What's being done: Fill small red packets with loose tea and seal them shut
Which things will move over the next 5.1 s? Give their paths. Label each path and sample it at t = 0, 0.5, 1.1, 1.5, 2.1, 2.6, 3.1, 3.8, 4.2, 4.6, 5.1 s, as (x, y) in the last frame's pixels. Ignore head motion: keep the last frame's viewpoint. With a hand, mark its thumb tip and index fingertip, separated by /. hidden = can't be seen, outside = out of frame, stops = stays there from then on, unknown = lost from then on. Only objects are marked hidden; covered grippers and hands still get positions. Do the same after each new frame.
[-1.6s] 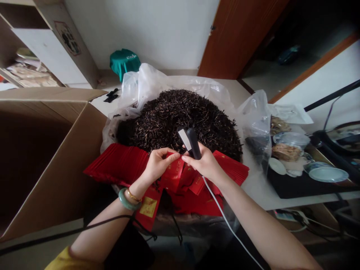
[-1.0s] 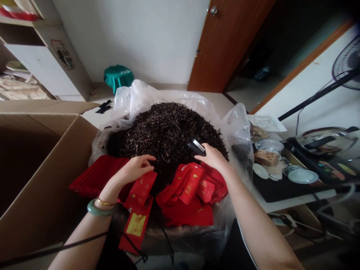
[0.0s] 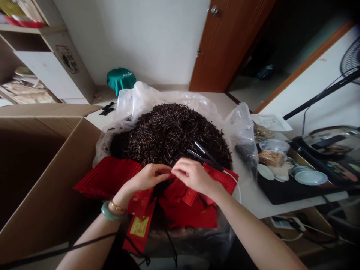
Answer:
red tea packet with gold label: (175, 187) (174, 172) (172, 167) (171, 169) (170, 168) (170, 173) (166, 166) (155, 163) (155, 161) (153, 159) (155, 162)
left hand: (170, 176)/(174, 173) (173, 169)/(173, 173) (169, 168)/(171, 165) (164, 162)/(167, 162) (169, 170)/(170, 157) (171, 176)/(174, 163) (165, 173)/(174, 165) (161, 169)/(159, 165) (164, 167)/(158, 164) (160, 161)/(154, 159) (164, 165)/(155, 160)
right hand: (173, 171)/(172, 177) (179, 162)/(174, 149) (178, 165)/(181, 175) (170, 171)/(177, 183) (170, 174)/(166, 176) (172, 166)/(158, 172) (186, 151)/(176, 147) (186, 149)/(172, 152) (171, 182)/(161, 167) (169, 186)/(160, 169) (175, 163)/(169, 156)

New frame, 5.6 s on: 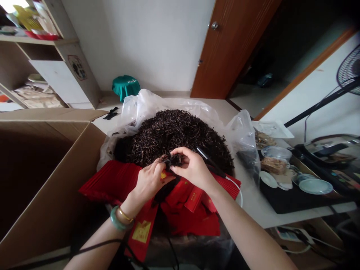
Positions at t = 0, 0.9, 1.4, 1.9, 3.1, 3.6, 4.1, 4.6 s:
pinch of dark tea leaves: (175, 160) (166, 163) (166, 165) (166, 167) (172, 165) hidden hidden hidden
left hand: (173, 174)/(166, 168) (170, 171)/(164, 157) (170, 176)/(157, 148) (169, 174)/(159, 151) (175, 177)/(166, 155) (173, 175)/(160, 152) (169, 178)/(170, 157) (170, 179)/(170, 166)
right hand: (172, 167)/(170, 156) (170, 167)/(161, 163) (170, 167)/(165, 168) (169, 172)/(164, 168) (171, 169)/(166, 154) (167, 167)/(164, 171) (166, 176)/(166, 176) (170, 174)/(170, 179)

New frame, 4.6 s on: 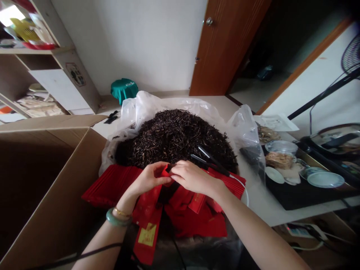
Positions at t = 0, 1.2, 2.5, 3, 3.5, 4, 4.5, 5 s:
black handheld heat sealer: (211, 161) (211, 161) (211, 161) (211, 161) (211, 161) (203, 158) (203, 157) (194, 159)
red tea packet with gold label: (167, 173) (173, 173) (172, 174) (172, 178) (173, 181) (170, 179) stops
left hand: (172, 181)/(171, 167) (173, 168)/(171, 169) (169, 165)/(166, 163) (171, 167)/(169, 165) (173, 168)/(171, 169) (177, 173)/(176, 170) stops
right hand: (172, 176)/(172, 180) (174, 172)/(175, 172) (173, 163)/(176, 164) (172, 165)/(173, 166) (173, 165)/(173, 166) (190, 161)/(190, 147) (205, 166)/(203, 148) (194, 169)/(189, 153)

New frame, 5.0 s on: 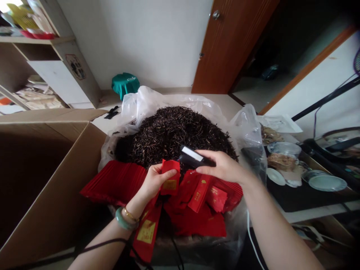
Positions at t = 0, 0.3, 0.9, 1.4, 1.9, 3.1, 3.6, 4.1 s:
black handheld heat sealer: (196, 158) (186, 170) (186, 170) (184, 171) (182, 171) (182, 158) (188, 157) (194, 156)
red tea packet with gold label: (170, 178) (173, 183) (174, 182) (174, 183) (174, 185) (173, 189) (177, 194) (162, 197)
left hand: (177, 170)/(176, 169) (183, 179)/(183, 175) (186, 182)/(183, 176) (184, 181)/(182, 174) (187, 184)/(183, 177) (177, 169)/(175, 172) (177, 167)/(175, 180) (162, 174)/(164, 169)
right hand: (196, 168)/(190, 151) (184, 182)/(179, 166) (185, 175)/(180, 167) (183, 181)/(178, 167) (181, 181)/(176, 168) (178, 174)/(178, 152) (184, 168)/(180, 156) (193, 170)/(191, 151)

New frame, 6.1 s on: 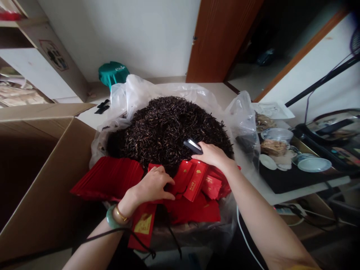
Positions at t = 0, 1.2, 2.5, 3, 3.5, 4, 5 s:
black handheld heat sealer: (195, 148) (204, 158) stops
red tea packet with gold label: (157, 184) (151, 189) stops
red tea packet with gold label: hidden (179, 183) (176, 183) (169, 167) (166, 169) (169, 158) (169, 157)
left hand: (175, 199)/(175, 186) (169, 196)/(173, 188) (171, 173)/(172, 176) (166, 160)/(166, 156) (162, 157)/(161, 154) (165, 161)/(166, 155) (162, 161)/(164, 149)
right hand: (193, 156)/(199, 151) (182, 180)/(179, 182) (174, 177)/(176, 176) (173, 157)/(169, 143) (175, 158)/(165, 146) (175, 155)/(182, 166) (170, 162)/(166, 164)

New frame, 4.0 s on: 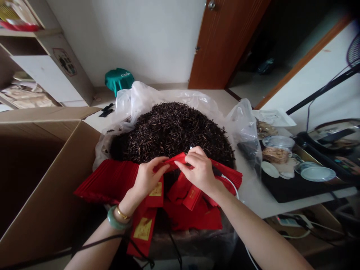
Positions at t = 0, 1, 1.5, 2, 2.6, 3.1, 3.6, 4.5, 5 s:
red tea packet with gold label: (172, 163) (172, 161) (170, 165) (167, 164) (167, 170) (162, 165) (156, 159) (154, 157) (153, 157)
pinch of dark tea leaves: hidden hidden hidden hidden hidden hidden hidden (175, 134) (166, 143)
left hand: (168, 165)/(169, 159) (165, 165)/(167, 154) (163, 167)/(167, 151) (163, 168)/(164, 149) (169, 172)/(176, 158) (164, 168)/(162, 145) (162, 164)/(148, 138) (161, 162)/(145, 136) (161, 162)/(143, 136)
right hand: (177, 159)/(185, 171) (173, 166)/(169, 168) (174, 162)/(165, 161) (174, 162)/(163, 163) (172, 164)/(158, 164) (195, 138)/(174, 152) (169, 167)/(157, 150) (172, 140)/(170, 134) (164, 148)/(158, 141)

